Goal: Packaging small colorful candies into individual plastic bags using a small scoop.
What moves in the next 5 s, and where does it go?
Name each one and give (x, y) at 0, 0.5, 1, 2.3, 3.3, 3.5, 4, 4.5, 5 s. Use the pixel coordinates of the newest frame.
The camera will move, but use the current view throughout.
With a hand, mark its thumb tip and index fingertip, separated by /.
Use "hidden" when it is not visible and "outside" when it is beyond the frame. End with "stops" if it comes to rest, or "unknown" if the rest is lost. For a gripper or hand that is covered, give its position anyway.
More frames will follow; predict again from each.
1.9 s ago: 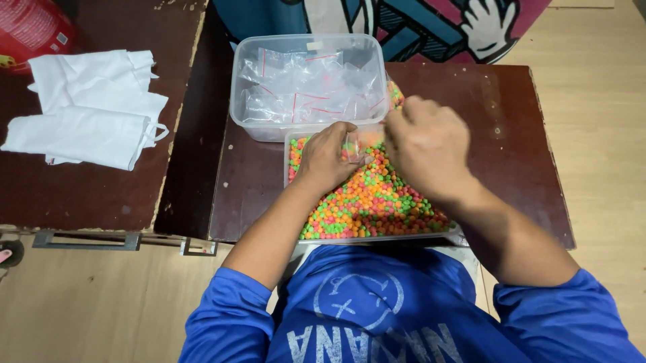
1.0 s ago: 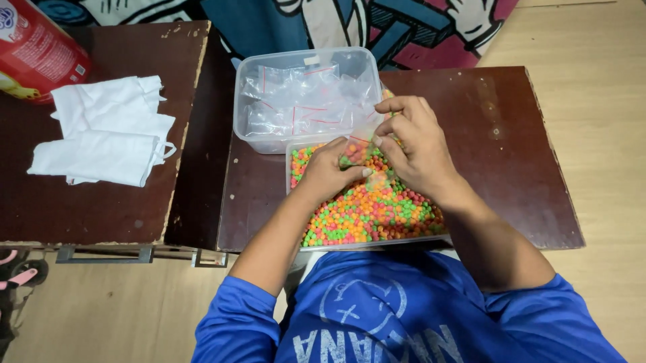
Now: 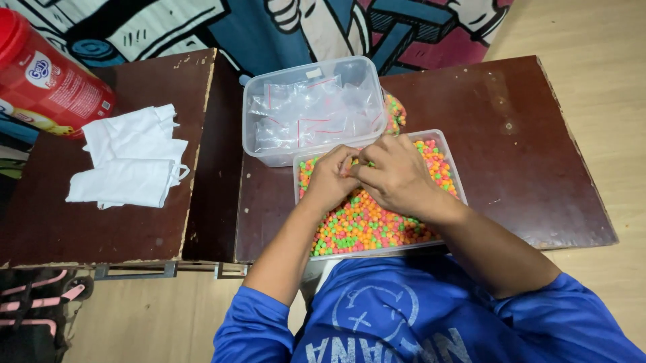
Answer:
small clear plastic scoop: hidden hidden hidden (383, 174) (414, 185) (415, 183) (407, 189) (398, 165) (374, 158)
small clear zip bag: (351, 166) (348, 167) (350, 172) (337, 156) (345, 162) (346, 162) (347, 162) (355, 170) (352, 166)
left hand: (368, 178)/(363, 158) (364, 178)/(359, 158) (369, 189)/(367, 164) (360, 164)/(343, 146) (365, 172)/(349, 153) (366, 173)/(350, 154) (366, 175)/(352, 154) (374, 181)/(358, 157) (368, 175)/(356, 156)
right hand: (352, 174)/(362, 177) (350, 174)/(352, 169) (351, 191)/(348, 179) (407, 173)/(402, 169) (433, 172)/(432, 169) (443, 167)/(442, 163) (425, 175)/(421, 168) (434, 144)/(430, 138) (413, 155)/(408, 152)

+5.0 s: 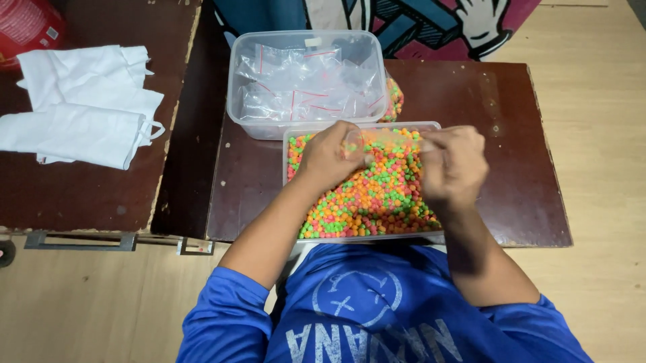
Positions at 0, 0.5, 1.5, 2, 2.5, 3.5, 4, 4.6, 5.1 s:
small clear plastic scoop: (388, 139) (380, 179) (380, 143) (382, 175) (398, 166) (398, 130) (381, 168) (389, 171) (383, 178)
small clear zip bag: (351, 146) (339, 132) (354, 149) (347, 140) (347, 144) (350, 143) (344, 136) stops
left hand: (367, 158)/(357, 136) (361, 143)/(346, 125) (370, 161)/(357, 132) (366, 153)/(352, 126) (366, 147)/(351, 130) (370, 153)/(351, 129) (362, 145)/(345, 124) stops
right hand: (425, 141)/(420, 137) (398, 162)/(400, 168) (402, 143)/(400, 143) (394, 169)/(389, 163) (418, 151)/(412, 144) (430, 129)/(426, 130) (402, 156)/(399, 155) (410, 158)/(406, 156) (399, 168)/(397, 168)

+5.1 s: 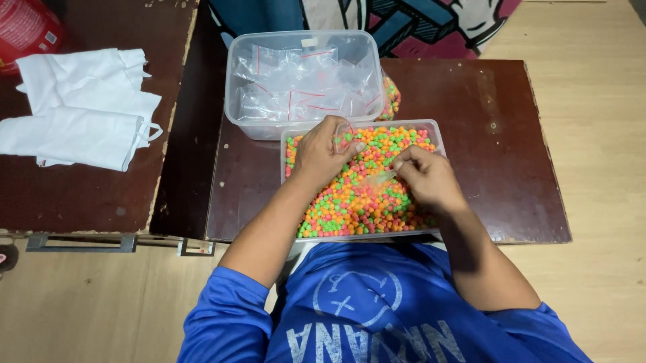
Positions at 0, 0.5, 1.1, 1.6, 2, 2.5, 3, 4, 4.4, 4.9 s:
small clear plastic scoop: (382, 177) (390, 162) (373, 135) (382, 175) (381, 180) (394, 164) (376, 134) (380, 186) stops
small clear zip bag: (343, 138) (346, 143) (353, 147) (335, 129) (336, 132) (346, 142) (353, 146) (355, 147) (359, 154) (360, 157)
left hand: (361, 147)/(344, 128) (363, 152)/(347, 131) (367, 158)/(354, 134) (352, 135)/(342, 116) (357, 144)/(344, 124) (364, 152)/(347, 130) (369, 158)/(352, 134) (373, 167)/(366, 130) (361, 140)/(359, 142) (355, 137)/(353, 143)
right hand: (397, 167)/(395, 167) (419, 151)/(413, 147) (389, 133)/(390, 134) (401, 161)/(399, 158) (397, 169)/(395, 166) (416, 152)/(410, 140) (401, 125)/(395, 120) (373, 145)/(373, 142) (367, 143)/(371, 142) (372, 138)/(377, 138)

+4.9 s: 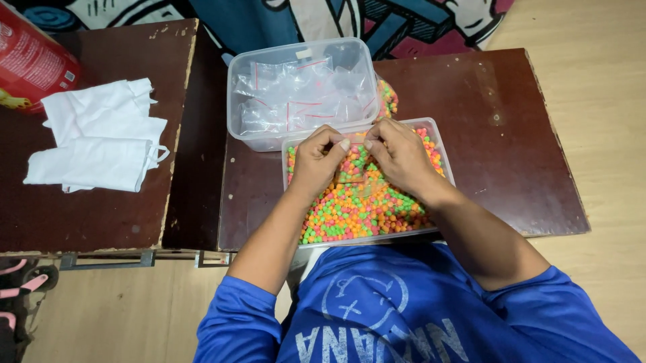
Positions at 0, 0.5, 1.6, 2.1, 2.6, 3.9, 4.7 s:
small clear zip bag: (353, 160) (355, 157) (393, 75) (386, 80) stops
left hand: (347, 142)/(347, 147) (345, 138)/(351, 136) (303, 122)/(301, 110) (260, 137)/(269, 135) (268, 136)/(275, 136) (334, 90)/(348, 76) (346, 65)/(345, 74)
right hand: (365, 142)/(370, 140) (371, 137)/(375, 137) (401, 68)/(403, 58) (411, 71)/(397, 66) (403, 78)/(393, 71) (419, 69)/(407, 64) (421, 67)/(408, 62)

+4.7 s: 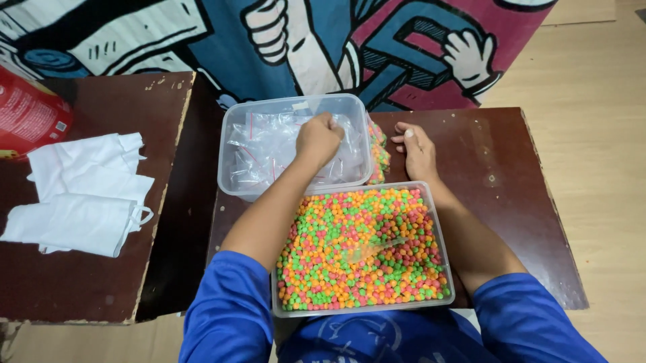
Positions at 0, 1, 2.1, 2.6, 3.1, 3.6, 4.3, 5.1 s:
small clear zip bag: (334, 126) (353, 218) (370, 247) (363, 247) (363, 244) (363, 247) (358, 255) (358, 254)
left hand: (336, 127)/(335, 135) (343, 238)/(308, 198) (371, 251)/(374, 241) (364, 243)/(355, 248) (357, 240)/(347, 244) (358, 246)/(359, 240) (364, 246)/(370, 232) (370, 251)/(370, 232)
right hand: (411, 131)/(399, 124) (380, 230)/(385, 222) (376, 246)/(378, 246) (372, 251)/(368, 247) (373, 250)/(367, 251) (371, 253)/(366, 252) (358, 279)/(348, 257) (356, 271)/(354, 257)

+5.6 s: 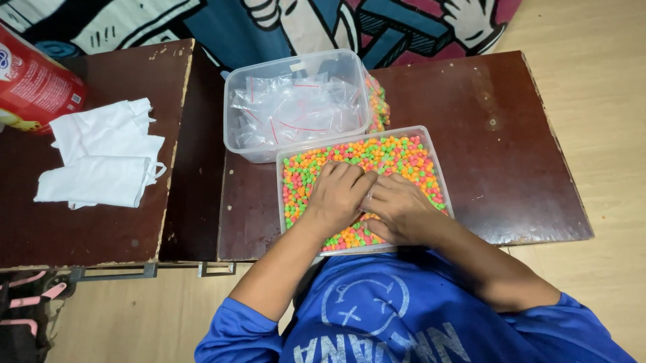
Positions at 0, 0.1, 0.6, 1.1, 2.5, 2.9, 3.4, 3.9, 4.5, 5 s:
small clear plastic scoop: hidden hidden hidden hidden (365, 189) (368, 183) (374, 177) (371, 172) (363, 165) (362, 159)
small clear zip bag: (367, 200) (368, 198) (371, 194) (346, 175) (316, 156) (318, 156) (318, 157) (321, 158) (340, 166) (341, 166)
left hand: (372, 191)/(375, 176) (373, 191)/(377, 177) (374, 193)/(372, 174) (366, 183)/(348, 161) (341, 159)/(319, 141) (344, 161)/(321, 142) (344, 161)/(322, 143) (344, 163)/(321, 147) (347, 174)/(335, 157) (352, 175)/(338, 156)
right hand: (361, 219)/(370, 210) (362, 218)/(372, 211) (358, 207)/(373, 212) (386, 180)/(382, 165) (377, 178)/(378, 178) (379, 172)/(381, 170) (390, 166)/(386, 162) (390, 159)/(386, 156) (391, 154)/(389, 151) (388, 160)/(383, 156)

